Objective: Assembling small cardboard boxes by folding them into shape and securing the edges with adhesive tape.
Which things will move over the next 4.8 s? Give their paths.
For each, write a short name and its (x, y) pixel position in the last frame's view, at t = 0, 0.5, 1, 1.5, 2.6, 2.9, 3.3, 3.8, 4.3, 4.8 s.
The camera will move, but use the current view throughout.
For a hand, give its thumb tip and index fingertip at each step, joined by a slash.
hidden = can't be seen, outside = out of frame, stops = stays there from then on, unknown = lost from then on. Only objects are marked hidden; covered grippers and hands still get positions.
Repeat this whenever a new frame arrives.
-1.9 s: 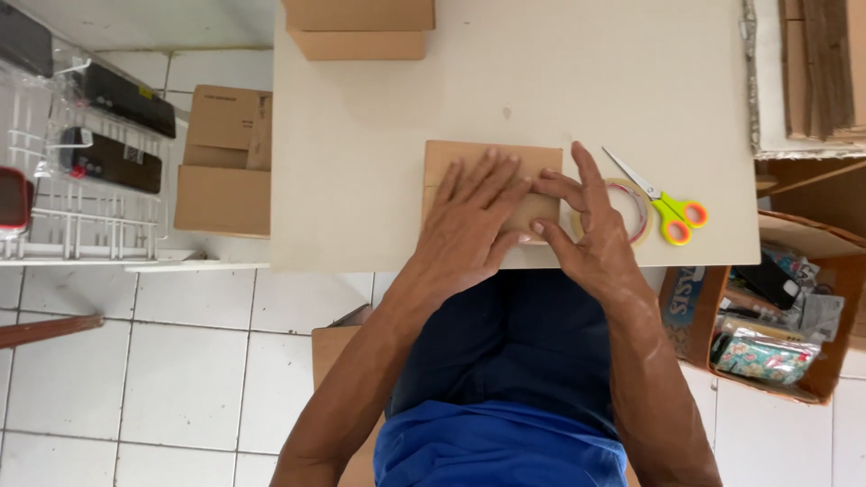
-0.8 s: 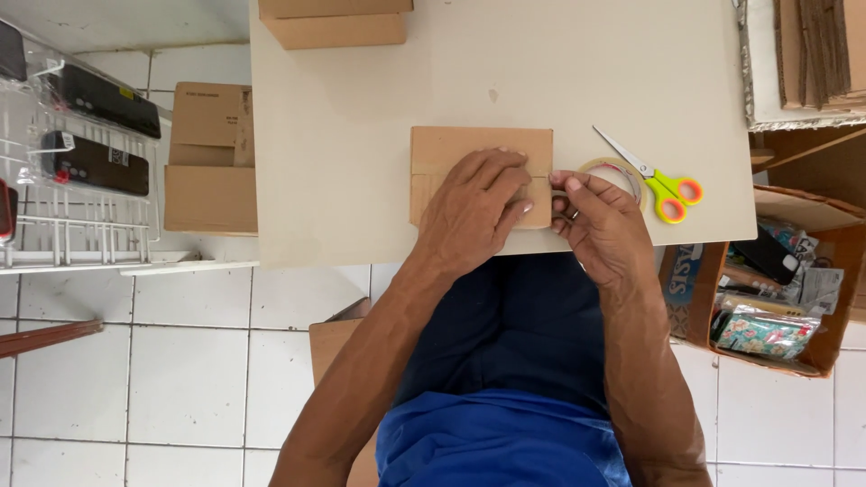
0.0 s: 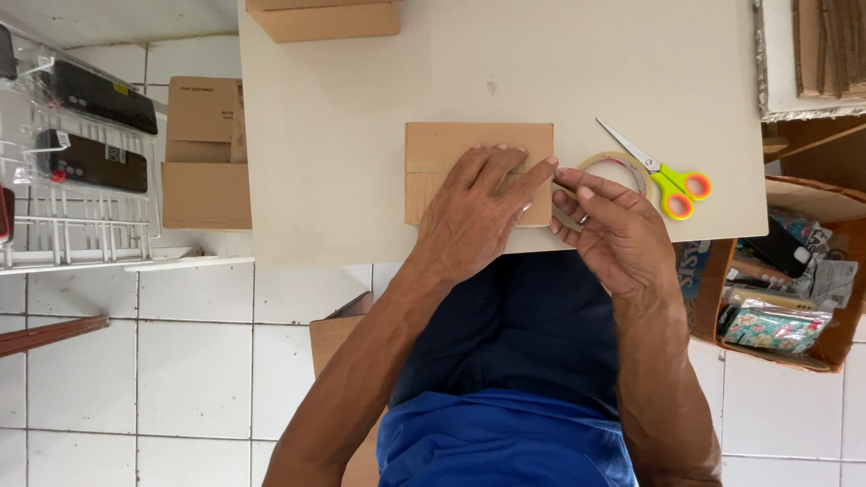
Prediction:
left hand: (526, 196)/(553, 163) (523, 198)/(553, 170) (529, 197)/(542, 178) (525, 200)/(545, 178) (521, 198)/(551, 171) (521, 198)/(546, 180) (523, 196)/(543, 181) (524, 192)/(545, 177) (525, 195)/(539, 182) (522, 192)/(537, 175)
right hand: (580, 198)/(563, 177) (577, 200)/(561, 176) (578, 197)/(560, 177) (577, 189)/(561, 176) (583, 184)/(561, 176) (575, 176)/(559, 174) (581, 176)/(568, 165) (552, 196)/(556, 161) (548, 192)/(551, 172) (552, 186)/(543, 164)

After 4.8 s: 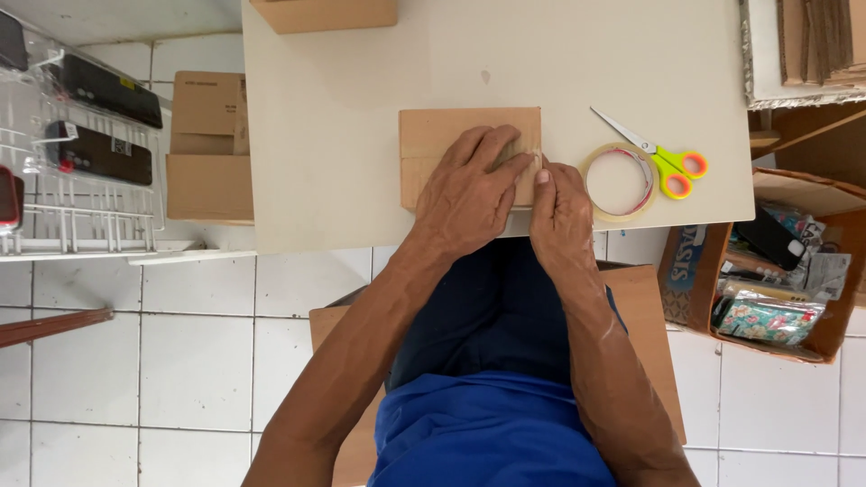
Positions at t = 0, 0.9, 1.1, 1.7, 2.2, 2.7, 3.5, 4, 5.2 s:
small taped cardboard box: (470, 158) (470, 160) (472, 160) (482, 165) (507, 274) (495, 259) (418, 220) (419, 208) (339, 60)
left hand: (513, 175)/(528, 159) (510, 175)/(530, 154) (508, 173)/(528, 137) (421, 195)/(386, 142) (398, 312)/(376, 309) (437, 311)/(353, 216) (348, 218)/(350, 191) (342, 214)/(344, 190) (315, 91)/(247, 71)
right hand: (542, 170)/(534, 150) (541, 171)/(545, 140) (539, 175)/(542, 147) (516, 220)/(572, 156) (583, 316)/(623, 280) (521, 281)/(565, 213) (477, 281)/(510, 197) (478, 262)/(502, 196) (394, 120)/(418, 69)

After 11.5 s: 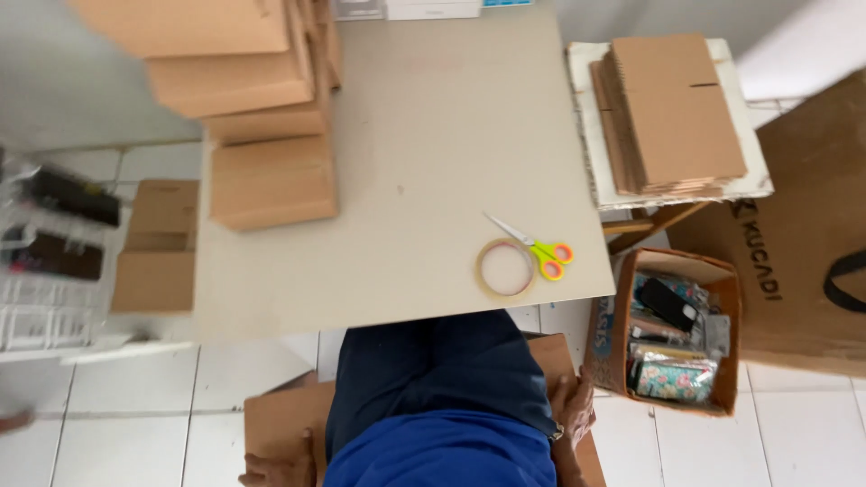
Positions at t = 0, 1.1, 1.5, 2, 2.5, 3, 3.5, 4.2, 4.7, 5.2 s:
flat cardboard box blank: (677, 108) (668, 94) (667, 89) (681, 69) (646, 14) (443, 154) (432, 142) (436, 150) (425, 117) (419, 93)
roll of clear tape: (505, 269) (505, 269) (505, 269) (505, 269) (505, 269) (505, 269) (501, 242) (525, 221) (541, 206) (541, 206)
yellow and orange scissors: (533, 248) (533, 248) (533, 248) (533, 248) (533, 248) (533, 248) (530, 226) (573, 203) stops
left hand: (309, 430)/(248, 460) (474, 191)/(471, 182) (471, 196)/(473, 186) (473, 201)/(473, 190) (467, 184)/(460, 173) (400, 175)/(409, 162) (387, 171)/(399, 154) (384, 174)/(400, 160) (377, 129)/(371, 103) (370, 98)/(353, 75)
right hand: (566, 378)/(583, 366) (651, 122)/(714, 119) (646, 116)/(728, 104) (676, 92)/(755, 74) (680, 61)/(678, 75) (496, 190)/(501, 170) (478, 243)/(495, 221) (529, 170)/(525, 149) (457, 144)/(473, 118) (454, 78)/(443, 70)

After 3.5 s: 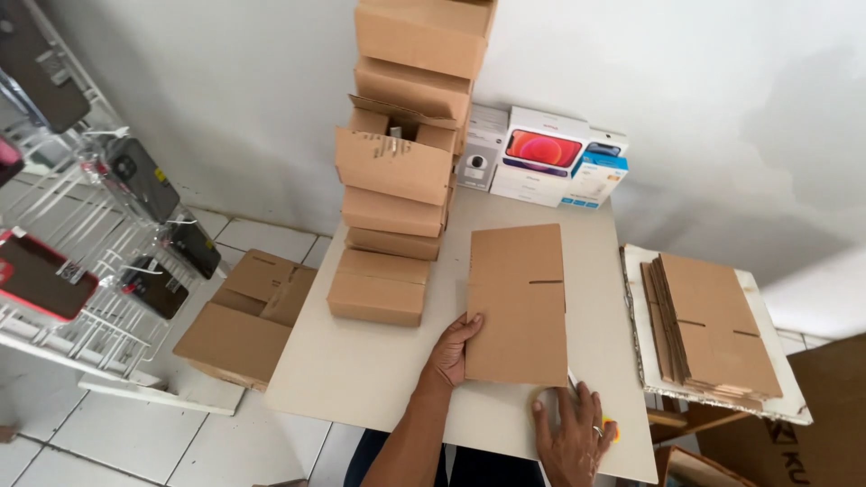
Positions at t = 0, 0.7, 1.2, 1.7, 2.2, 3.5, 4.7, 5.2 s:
flat cardboard box blank: (517, 304) (520, 312) (512, 283) (512, 264) (508, 252) (517, 258) (526, 269) (521, 271)
roll of clear tape: (556, 413) (581, 396) (598, 384) stops
yellow and orange scissors: (586, 406) (629, 395) stops
left hand: (482, 318)/(492, 307) (482, 320)/(494, 312) (484, 283)/(483, 263) (481, 259)/(471, 239) (492, 246)/(473, 230) (487, 251)/(482, 234) (493, 247)/(490, 249) (485, 242)/(486, 245)
right hand: (538, 406)/(557, 390) (605, 356)/(599, 336) (536, 312)/(553, 297) (549, 264)/(539, 255) (551, 260)/(553, 248) (556, 262)/(559, 249) (586, 256)/(568, 252) (564, 273)/(566, 260)

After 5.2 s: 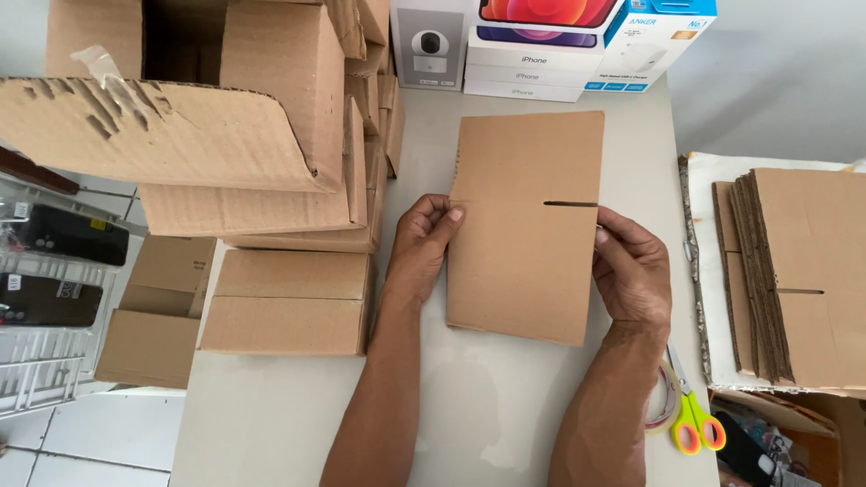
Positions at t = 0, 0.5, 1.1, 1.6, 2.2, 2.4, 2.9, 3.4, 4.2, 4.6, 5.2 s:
flat cardboard box blank: (524, 227) (516, 239) (545, 268) (517, 266) (534, 204) (531, 220) (526, 217) (522, 263) outside outside outside
left hand: (459, 205)/(461, 208) (444, 201)/(452, 199) (473, 216)/(483, 208) (474, 217)/(480, 211) (435, 199)/(456, 195) (474, 217)/(477, 181) (488, 223)/(498, 194) (495, 273)/(474, 239) outside/(448, 482) outside outside
right hand: (593, 238)/(596, 214) (589, 241)/(591, 214) (590, 242)/(568, 200) (542, 231)/(529, 222) (606, 211)/(582, 207) (583, 209)/(574, 192) (548, 219)/(526, 211) (558, 273)/(540, 262) outside outside outside

